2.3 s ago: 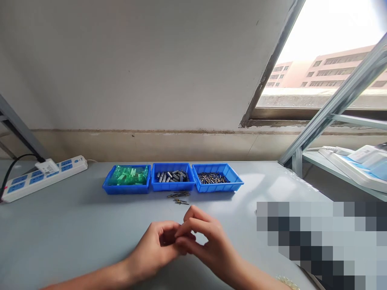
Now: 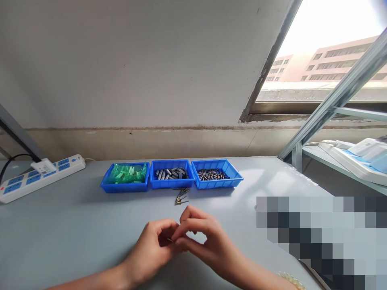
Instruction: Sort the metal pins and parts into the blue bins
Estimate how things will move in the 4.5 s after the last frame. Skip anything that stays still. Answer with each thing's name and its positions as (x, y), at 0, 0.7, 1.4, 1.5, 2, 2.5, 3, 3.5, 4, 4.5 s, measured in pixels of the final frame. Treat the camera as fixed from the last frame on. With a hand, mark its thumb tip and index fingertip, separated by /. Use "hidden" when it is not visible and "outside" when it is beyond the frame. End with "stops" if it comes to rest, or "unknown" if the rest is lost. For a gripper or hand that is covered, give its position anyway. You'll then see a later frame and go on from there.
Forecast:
metal pin: (172, 240) (180, 218) hidden hidden hidden hidden hidden hidden hidden hidden
metal pin: hidden (182, 203) (182, 203) (182, 203) (181, 208) (180, 213) (177, 221) (207, 171) hidden hidden
metal pin: hidden hidden hidden hidden hidden hidden hidden hidden (180, 202) (178, 223)
left hand: (191, 244)/(188, 246) (174, 225)/(176, 222) (179, 238)/(185, 232) (177, 236)/(184, 231) (174, 228)/(178, 221) (190, 237)/(185, 240) (174, 226)/(175, 218) (175, 234)/(180, 225) (174, 232)/(177, 222) (179, 230)/(181, 235)
right hand: (176, 239)/(174, 245) (186, 218)/(186, 222) (213, 177)/(209, 169) (207, 184)/(202, 178) (189, 206)/(186, 211) (178, 229)/(176, 237) (183, 218)/(184, 223) (210, 178)/(206, 175) (191, 204)/(184, 205) (183, 219)/(182, 228)

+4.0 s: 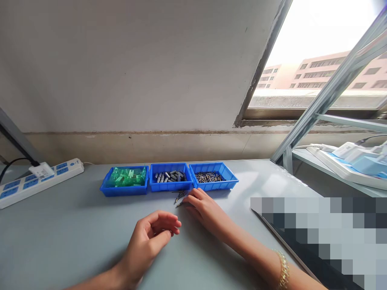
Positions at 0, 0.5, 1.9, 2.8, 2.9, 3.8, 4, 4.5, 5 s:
metal pin: (180, 204) (178, 224) hidden hidden hidden hidden hidden hidden hidden
left hand: (175, 232)/(177, 223) (179, 231)/(181, 236) (175, 238)/(183, 228) (174, 239)/(182, 231) (173, 237)/(181, 230) (195, 248)/(190, 254) (182, 236)/(184, 235) (171, 231)/(180, 223) (172, 230)/(179, 225)
right hand: (190, 206)/(184, 207) (183, 220)/(182, 229) (210, 178)/(207, 173) (193, 206)/(194, 218) (192, 210)/(193, 221) (171, 248)/(169, 249) (178, 231)/(176, 235) (185, 210)/(184, 213) (194, 200)/(180, 195)

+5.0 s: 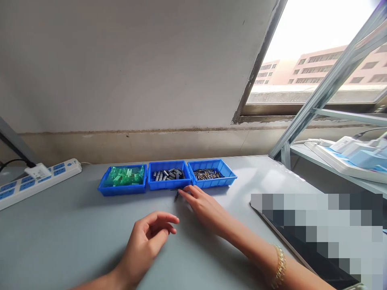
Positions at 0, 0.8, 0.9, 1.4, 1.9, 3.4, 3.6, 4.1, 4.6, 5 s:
metal pin: hidden (179, 198) (179, 198) (179, 198) (179, 198) (176, 222) (176, 220) (178, 216) (192, 180) hidden
metal pin: hidden (175, 190) (175, 190) (175, 190) (175, 190) (175, 190) (175, 190) (175, 190) (175, 190) (175, 198)
left hand: (170, 229)/(178, 223) (177, 225)/(177, 220) (177, 224)/(177, 225) (194, 247)/(189, 250) (173, 229)/(180, 223) (179, 223)/(175, 227) (187, 232)/(182, 237) (173, 227)/(177, 220) (168, 225)/(178, 219) (174, 208)/(183, 203)
right hand: (192, 197)/(179, 193) (184, 218)/(185, 221) (181, 224)/(182, 226) (170, 243)/(167, 248) (181, 221)/(179, 225) (178, 222)/(175, 225) (174, 231)/(173, 235) (182, 217)/(181, 220) (197, 184)/(192, 185) (205, 179)/(199, 177)

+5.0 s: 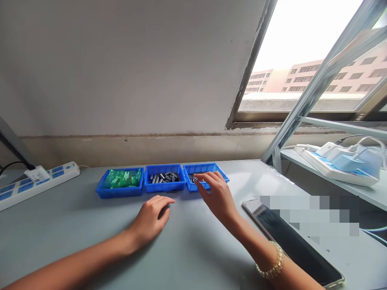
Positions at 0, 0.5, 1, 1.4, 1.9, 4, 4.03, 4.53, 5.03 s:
blue plastic bin: (121, 184) (121, 184) (121, 184) (121, 184) (121, 184) (121, 184) (121, 184) (121, 184) (119, 192)
pile of green plastic bags: (122, 179) (122, 179) (122, 179) (122, 179) (122, 179) (122, 179) (122, 179) (122, 179) (119, 189)
metal pin: (168, 198) (168, 208) (167, 221) (168, 220) hidden hidden hidden hidden hidden
left hand: (168, 209)/(178, 204) (180, 203)/(183, 201) (163, 217)/(163, 217) (169, 222)/(166, 225) (172, 237)/(173, 231) (131, 203)/(139, 207) (130, 203)/(138, 206) (111, 164)/(110, 159) unknown
right hand: (198, 181)/(192, 179) (196, 187)/(190, 189) (168, 226)/(171, 229) (170, 221)/(169, 222) (167, 232)/(165, 236) unknown

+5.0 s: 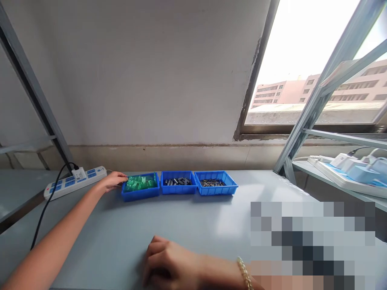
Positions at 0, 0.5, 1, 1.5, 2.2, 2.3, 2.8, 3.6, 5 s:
blue plastic bin: (142, 190) (143, 197) (148, 202) (158, 201) (156, 196) (156, 196) (148, 190) (135, 175) (143, 184)
pile of green plastic bags: (143, 187) (142, 196) (149, 204) (159, 219) (150, 222) stops
right hand: (151, 282)/(143, 289) (155, 263)/(148, 263) (161, 252)/(152, 250) (161, 250)/(154, 251) (167, 251)/(168, 259) (166, 250)/(168, 258) (162, 250)/(169, 262) (170, 252)/(169, 260) (185, 229)/(180, 202)

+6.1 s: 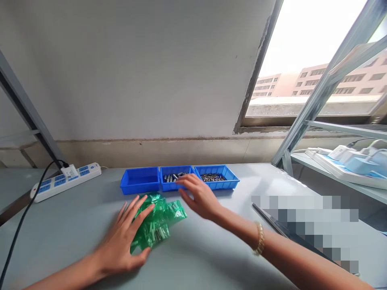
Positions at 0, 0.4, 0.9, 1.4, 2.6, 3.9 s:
blue plastic bin: (177, 178) (178, 177) (179, 182) (182, 189) (182, 192) (182, 189)
pile of green plastic bags: (152, 221) (148, 212) (142, 215) (146, 223) stops
pile of gray metal tubes: (174, 177) (177, 177) (177, 183) (181, 189) (185, 197) (187, 213)
left hand: (142, 242)/(155, 207) (174, 265)/(189, 228) (179, 244)/(180, 236) (228, 277)/(229, 245) (232, 285)/(230, 244) (232, 286)/(230, 243)
right hand: (179, 188)/(173, 181) (174, 169)/(173, 165) (178, 168)/(176, 169) (187, 172)/(182, 175) (190, 185)/(184, 183) (190, 190)/(181, 187)

